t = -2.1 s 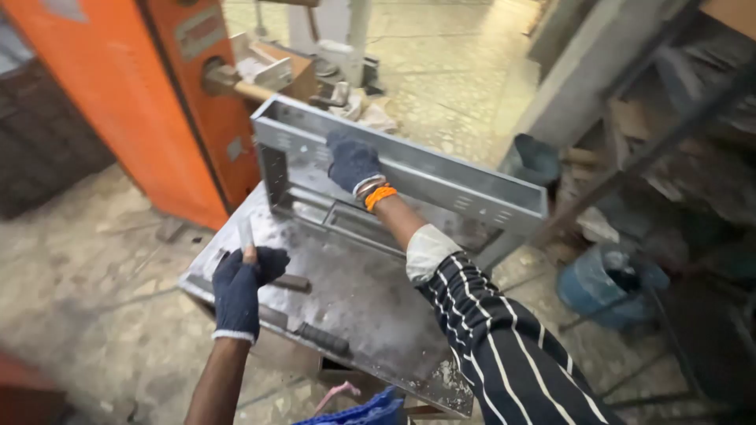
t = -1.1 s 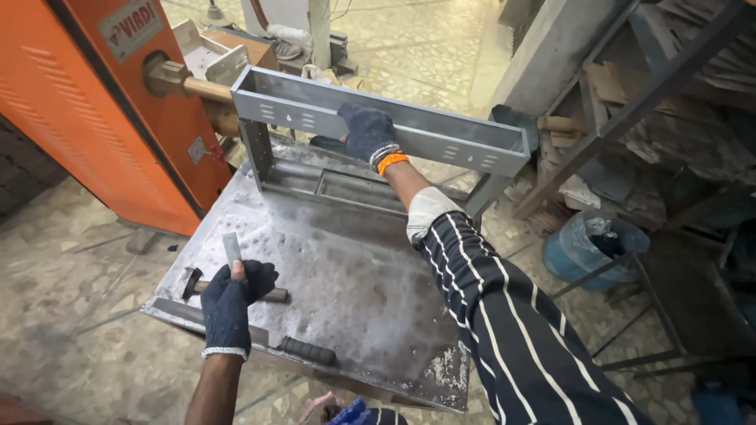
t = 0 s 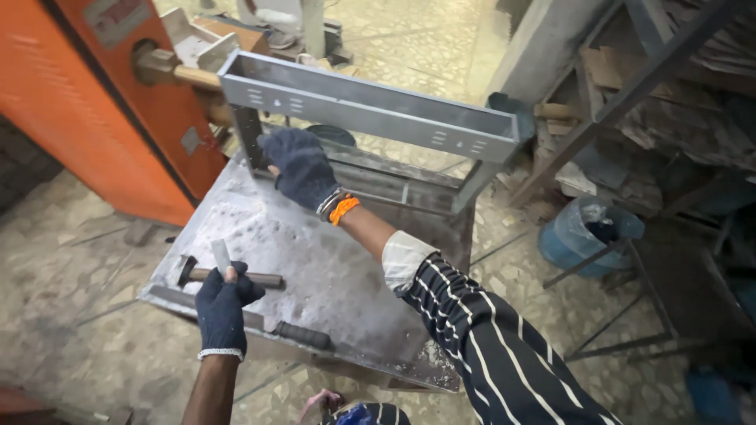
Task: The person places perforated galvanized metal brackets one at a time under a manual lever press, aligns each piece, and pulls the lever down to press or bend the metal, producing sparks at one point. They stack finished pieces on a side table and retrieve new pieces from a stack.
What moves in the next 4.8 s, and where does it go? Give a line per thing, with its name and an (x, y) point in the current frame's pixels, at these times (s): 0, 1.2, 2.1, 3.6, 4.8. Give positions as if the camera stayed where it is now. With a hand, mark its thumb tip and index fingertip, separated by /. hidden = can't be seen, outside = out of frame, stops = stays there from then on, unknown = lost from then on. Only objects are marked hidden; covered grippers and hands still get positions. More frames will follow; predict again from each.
small flat metal strip: (221, 256) outside outside outside outside
left hand: (231, 269)/(243, 269) outside outside outside outside
right hand: (271, 170)/(266, 145) outside outside outside outside

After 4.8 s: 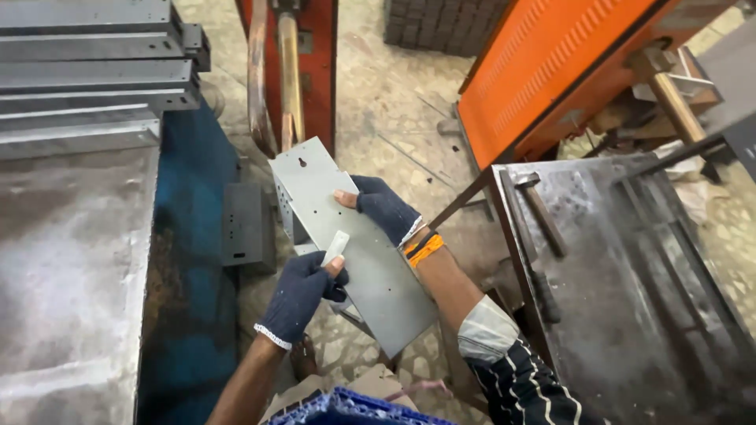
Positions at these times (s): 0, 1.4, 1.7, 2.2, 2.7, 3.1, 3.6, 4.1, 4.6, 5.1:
rectangular galvanized metal frame: (351, 254) (289, 257) (293, 255) (298, 252) (310, 243) (302, 244) (307, 244) (309, 248) (306, 247) (295, 244)
small flat metal strip: (335, 248) (242, 181) (263, 172) hidden hidden hidden (273, 175) (277, 176) (275, 171) (267, 171)
left hand: (338, 259)/(344, 270) (240, 191)/(246, 177) (262, 174)/(270, 157) (286, 209)/(281, 154) (294, 207)/(278, 162) (294, 203)/(278, 156) (292, 181)/(276, 161) (292, 182)/(282, 162) (282, 178)/(268, 142) (274, 178)/(284, 157)
right hand: (337, 194)/(327, 192) (310, 249)/(323, 170) (312, 251)/(324, 170) (312, 250)/(323, 170) (314, 245)/(325, 171) (311, 245)/(324, 168) (315, 245)/(326, 168) (315, 246)/(326, 167) (315, 245)/(329, 167) (313, 244)/(322, 166)

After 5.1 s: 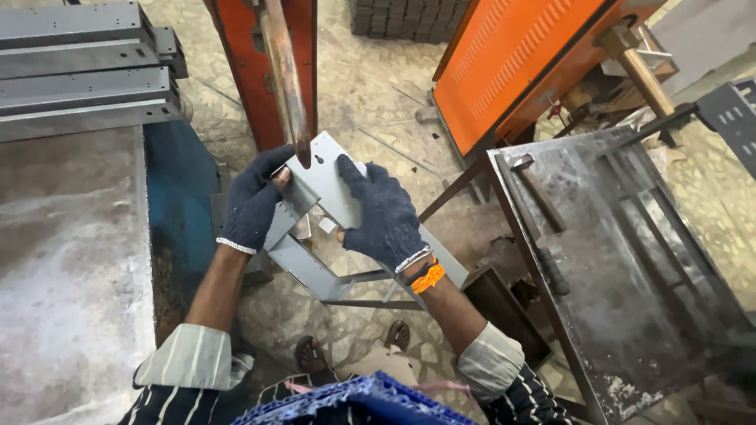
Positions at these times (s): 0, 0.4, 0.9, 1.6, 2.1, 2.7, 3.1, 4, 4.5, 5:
rectangular galvanized metal frame: (354, 234) (354, 235) (364, 226) (375, 228) (375, 229) (371, 234) (365, 235) (369, 230) stops
left hand: (289, 176)/(295, 154) (288, 173)/(292, 150) (287, 168)/(286, 149) (282, 168)/(279, 153) (287, 166)/(289, 151) (278, 168)/(284, 156) (279, 168)/(287, 157) (277, 165)/(282, 156) (280, 164)/(283, 153) (318, 203)/(287, 154)
right hand: (339, 236)/(344, 158) (336, 238)/(340, 159) (343, 235)/(339, 158) (344, 234)/(341, 157) (342, 232)/(345, 156) (337, 231)/(344, 157) (322, 222)/(328, 142) (327, 219)/(321, 144) (329, 218)/(325, 141) (330, 226)/(326, 145)

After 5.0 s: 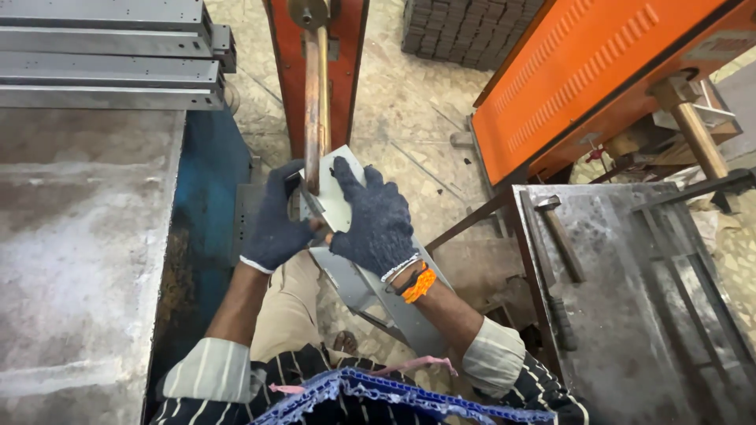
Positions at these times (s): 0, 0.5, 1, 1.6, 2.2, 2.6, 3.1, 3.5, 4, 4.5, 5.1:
rectangular galvanized metal frame: (372, 254) (373, 256) (373, 252) (375, 247) (374, 243) (381, 245) (401, 227) (405, 218) (408, 220) (392, 245) (371, 274)
left hand: (324, 216)/(302, 165) (336, 204)/(300, 174) (334, 200)/(302, 172) (330, 201)/(303, 174) (333, 190)/(294, 160) (336, 213)/(298, 169) (350, 214)/(305, 185) (350, 210)/(307, 184) (353, 216)/(308, 190) (353, 215)/(311, 178) (342, 231)/(312, 183)
right hand: (331, 242)/(339, 162) (335, 245)/(337, 165) (334, 242)/(340, 165) (334, 241)/(341, 164) (326, 229)/(332, 151) (338, 236)/(337, 158) (361, 233)/(337, 167) (363, 228)/(339, 162) (368, 233)/(341, 166) (353, 236)/(346, 169) (339, 255)/(353, 180)

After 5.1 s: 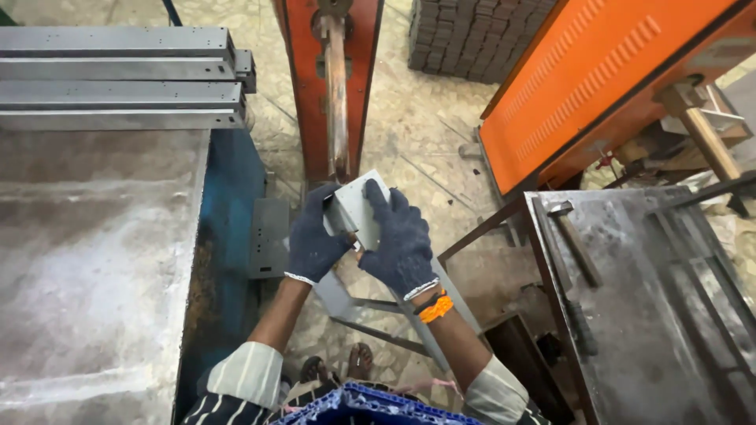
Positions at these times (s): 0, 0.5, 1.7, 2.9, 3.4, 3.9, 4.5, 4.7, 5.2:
rectangular galvanized metal frame: (390, 272) (399, 289) (383, 306) (349, 284) (340, 284) (373, 293) (374, 304) (344, 317) (305, 354)
small flat metal strip: hidden hidden (298, 228) (371, 241) (425, 257) (373, 244) (315, 229) (318, 234) (322, 247)
left hand: (361, 233)/(333, 188) (364, 259)/(339, 212) (293, 245)/(298, 258) (358, 261)/(354, 252) (401, 278)/(402, 263) (342, 241)/(341, 231) (300, 238)/(305, 246) (303, 243)/(309, 256) (307, 257)/(313, 269)
right hand: (359, 255)/(371, 183) (363, 272)/(382, 209) (440, 346)/(479, 247) (397, 309)/(415, 293) (371, 295)/(377, 296) (378, 293)/(406, 304) (412, 309)/(432, 302) (409, 315)/(421, 305) (397, 308)/(389, 288)

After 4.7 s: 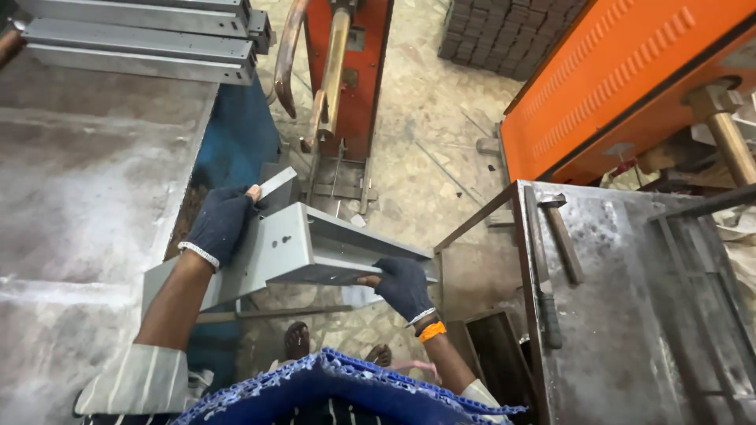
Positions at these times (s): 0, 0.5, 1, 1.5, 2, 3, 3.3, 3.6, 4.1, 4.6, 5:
rectangular galvanized metal frame: (289, 269) (236, 293) (228, 238) (255, 203) (259, 193) (261, 191) (267, 193) (268, 194) (268, 192) (264, 191) (260, 196)
small flat metal strip: (275, 183) (277, 196) (253, 149) (253, 109) (258, 105) (318, 155) (348, 142) (341, 135) (332, 122) hidden hidden
left hand: (257, 188)/(264, 204) (257, 202)/(265, 217) (229, 155)/(240, 171) (235, 116)/(246, 123) (238, 113)/(248, 115) (272, 137)/(259, 103) (279, 142)/(270, 116) stops
right hand: (358, 281)/(375, 275) (336, 265)/(338, 248) (317, 193)/(324, 175) (290, 176)/(326, 121) (296, 169)/(329, 117) (334, 168)/(334, 157) (354, 153)/(355, 143) (348, 141)/(348, 131) (339, 120)/(328, 119) (305, 163)/(331, 113) (296, 156)/(327, 118)

